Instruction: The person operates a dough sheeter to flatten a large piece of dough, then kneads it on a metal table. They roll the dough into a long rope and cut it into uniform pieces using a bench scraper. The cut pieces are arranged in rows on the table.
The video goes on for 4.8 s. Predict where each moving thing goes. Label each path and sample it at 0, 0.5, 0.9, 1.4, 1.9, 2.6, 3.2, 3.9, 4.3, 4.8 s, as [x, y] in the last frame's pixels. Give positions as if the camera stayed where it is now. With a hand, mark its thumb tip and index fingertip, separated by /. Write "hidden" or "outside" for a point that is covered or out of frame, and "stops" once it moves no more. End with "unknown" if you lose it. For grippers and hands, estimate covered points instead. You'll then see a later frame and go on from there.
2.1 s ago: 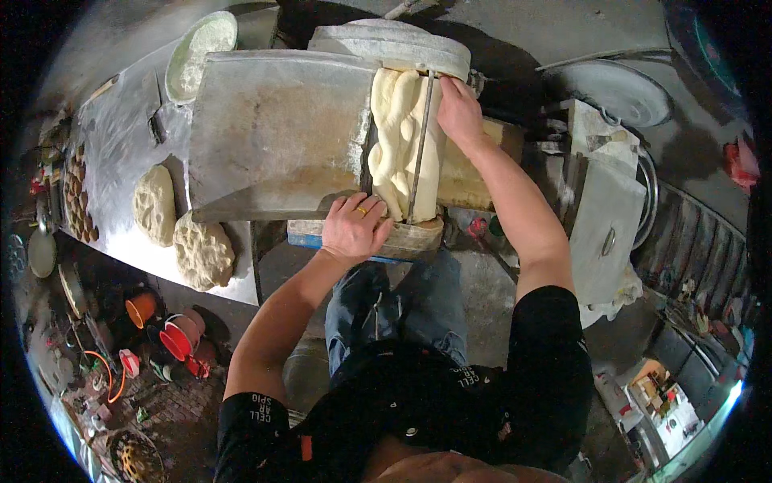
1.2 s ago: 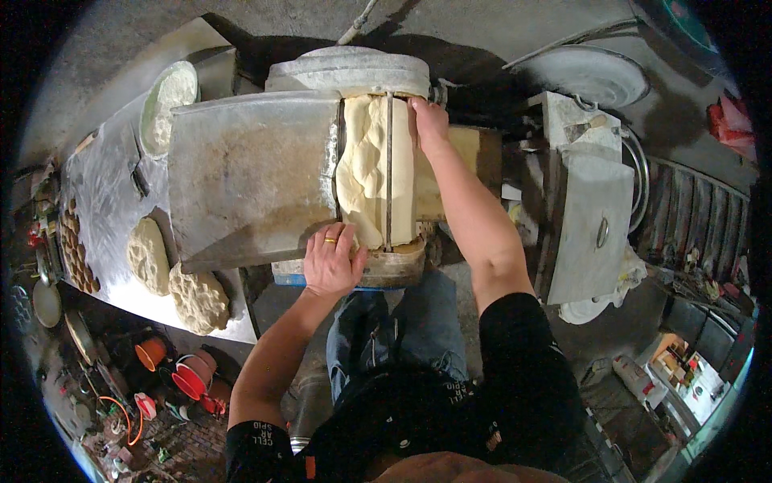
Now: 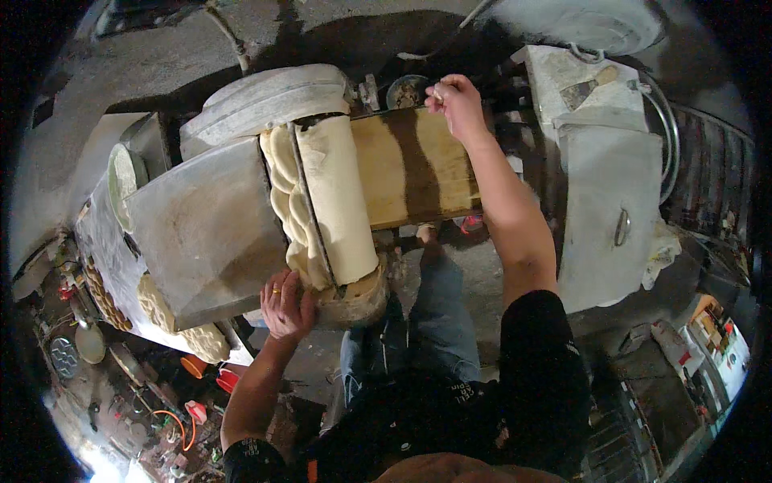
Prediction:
left hand: [308, 291]/[295, 271] [298, 296]/[286, 272] [294, 301]/[280, 275] [298, 299]/[284, 274] [300, 298]/[287, 271] [301, 296]/[282, 269] [310, 290]/[299, 265] [319, 281]/[304, 260] [318, 282]/[296, 256] [302, 280]/[280, 262]
right hand: [439, 79]/[434, 78] [371, 152]/[371, 139] [366, 143]/[367, 129] [379, 153]/[373, 155] [436, 135]/[438, 132] [440, 137]/[442, 128] [451, 173]/[457, 167] [336, 122]/[338, 115] [340, 123]/[322, 107] [373, 269]/[371, 244]

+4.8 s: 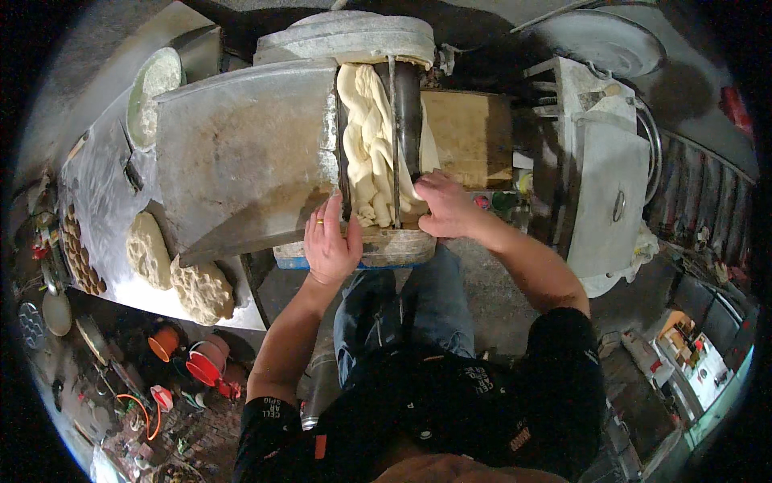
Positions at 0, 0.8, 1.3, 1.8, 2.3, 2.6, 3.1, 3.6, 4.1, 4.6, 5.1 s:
smooth pale dough: [380, 151] [391, 160] [454, 152] [458, 148] [447, 145] [464, 147] [460, 133] [468, 129] [471, 123] [466, 130] [504, 144]
left hand: [351, 218]/[337, 192] [364, 233]/[355, 201] [514, 194]/[508, 173] [496, 182]/[472, 138] [472, 148]/[446, 130] [489, 144]/[466, 116] [479, 145]/[445, 109] [490, 153]/[447, 118] [490, 153]/[455, 108] [497, 165]/[466, 121] [477, 234]/[452, 194]
right hand: [419, 217]/[420, 192] [457, 155]/[460, 145] [526, 143]/[499, 133] [506, 148]/[477, 142] [497, 136]/[461, 134] [469, 125]/[448, 124] [477, 126]/[451, 125] [485, 128]/[454, 127] [473, 124]/[449, 122] [470, 135]/[446, 132] [537, 118]/[504, 109]

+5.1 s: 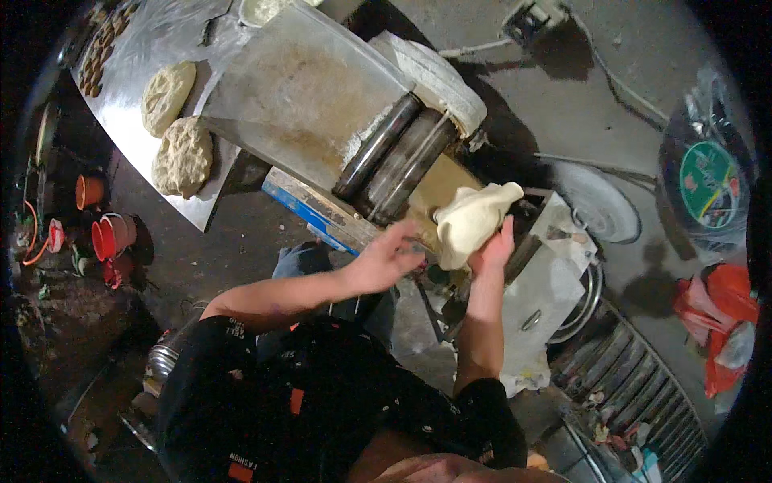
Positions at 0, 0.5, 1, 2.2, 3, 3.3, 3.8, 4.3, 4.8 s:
smooth pale dough: [473, 221] [447, 157] [157, 30] stops
rough lump of dough: [182, 157] [182, 157] [195, 158] [378, 149] [364, 136] [358, 134] [331, 134] [356, 142] [387, 136]
left hand: [421, 260]/[420, 225] [379, 149]/[385, 122] [189, 142]/[183, 152] [368, 140]/[367, 102] [346, 147]/[353, 113] [327, 169]/[332, 133] [336, 139]/[342, 113] [360, 136]/[367, 110] [435, 185]/[446, 169]
right hand: [508, 215]/[490, 197] [497, 203]/[463, 157] [434, 213]/[438, 194] [431, 233]/[430, 228] [403, 157]/[389, 163] [397, 149]/[376, 142] [387, 158]/[378, 154] [407, 174]/[399, 170] [403, 182]/[406, 175]

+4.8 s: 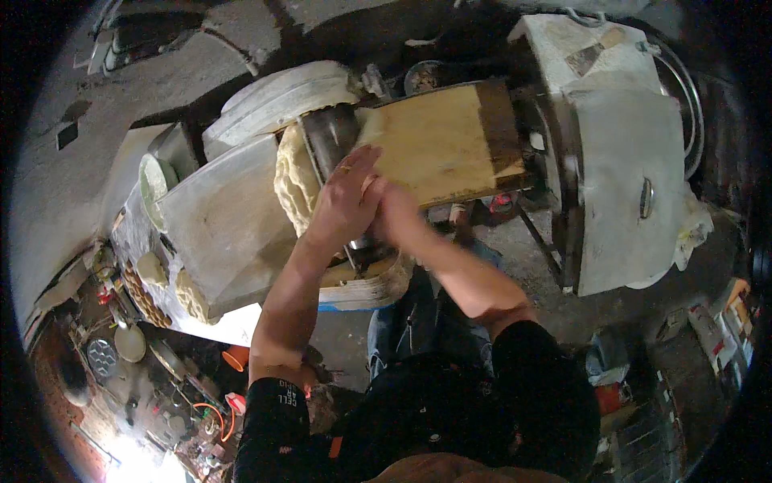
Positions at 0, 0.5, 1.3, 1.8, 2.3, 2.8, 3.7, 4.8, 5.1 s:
rough lump of dough: [308, 181] [341, 180] [345, 186] [347, 184] [356, 180] [340, 191] [356, 179] [316, 200] [316, 200]
rounded lump of dough: [192, 297] [192, 297] [192, 297] [192, 297] [192, 297] [192, 297] [192, 297] [192, 297] [207, 268]
left hand: [375, 181]/[371, 151] [370, 234]/[364, 202] [322, 285]/[311, 265] [332, 269]/[317, 256] [338, 268]/[322, 255] [336, 265]/[319, 250] [344, 262]/[325, 244] [316, 399]/[316, 395] [330, 402]/[332, 402]
right hand: [374, 187]/[372, 175] [383, 154]/[385, 134] [414, 127]/[416, 121] [359, 96]/[366, 99] [371, 84]/[383, 85] [423, 91]/[418, 86] [383, 154]/[392, 140] [228, 302]/[224, 285] [191, 241]/[206, 227]

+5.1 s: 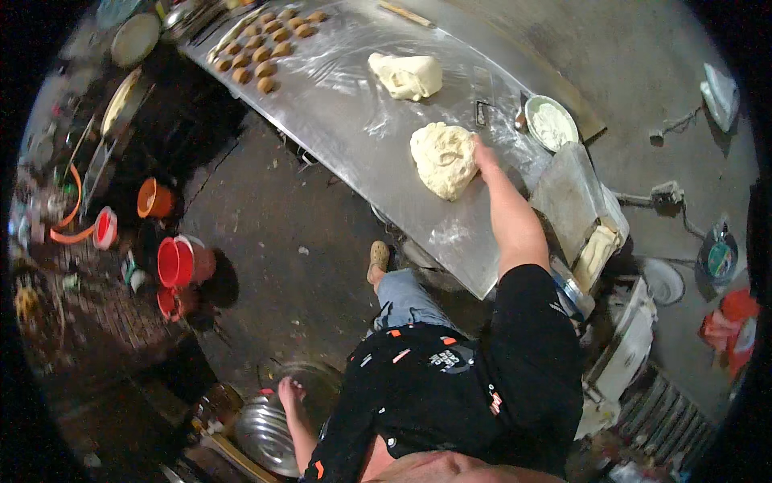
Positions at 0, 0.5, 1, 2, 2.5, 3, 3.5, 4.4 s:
smooth pale dough: [407, 76] [407, 76] [407, 76] [405, 83] [378, 86] [342, 86] [337, 85] [350, 87]
rounded lump of dough: [444, 159] [442, 164] [482, 159] [559, 188] stops
metal cleaver: [481, 99] [481, 99] [481, 99] [475, 115] [436, 89] [399, 67] [444, 56] [444, 56]
left hand: [287, 374]/[289, 377] [271, 158]/[271, 155] [307, 148]/[314, 132] [441, 105]/[451, 97] [355, 73]/[360, 65] [329, 54]/[339, 60] [326, 56]/[332, 57] [337, 57]/[342, 59]
right hand: [473, 140]/[477, 151] [444, 153]/[458, 152] [501, 157]/[514, 155] [470, 135]/[474, 134] [373, 106]/[371, 110] [398, 103]/[404, 105] [507, 137]/[515, 145] [508, 157]/[517, 163]

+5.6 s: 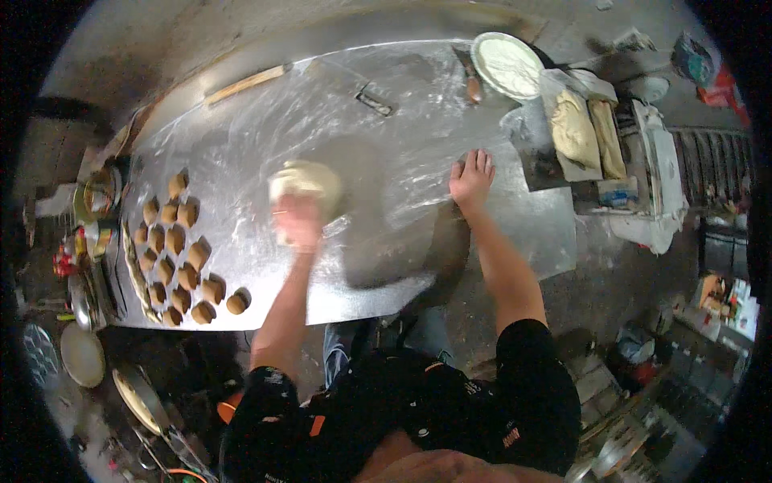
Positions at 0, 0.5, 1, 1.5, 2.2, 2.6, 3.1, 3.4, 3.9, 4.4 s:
smooth pale dough: [305, 193] [450, 225] [393, 238] [379, 233] [374, 268] [395, 221] [385, 253] [381, 211] [371, 264] [374, 215]
left hand: [328, 205]/[317, 192] [427, 218]/[429, 213] [382, 246]/[377, 227] [393, 211]/[388, 195] [388, 283]/[391, 260] [378, 206]/[360, 186] [394, 251]/[397, 228] [377, 180]/[369, 175] [387, 273]/[392, 254] [348, 175]/[346, 176]
right hand: [469, 170]/[476, 158] [493, 196]/[474, 189] [384, 233]/[394, 214] [368, 236]/[363, 208] [362, 267]/[364, 243] [385, 160]/[388, 144] [365, 254]/[374, 220] [382, 177]/[382, 164] [357, 261]/[366, 237] [363, 114]/[377, 105]

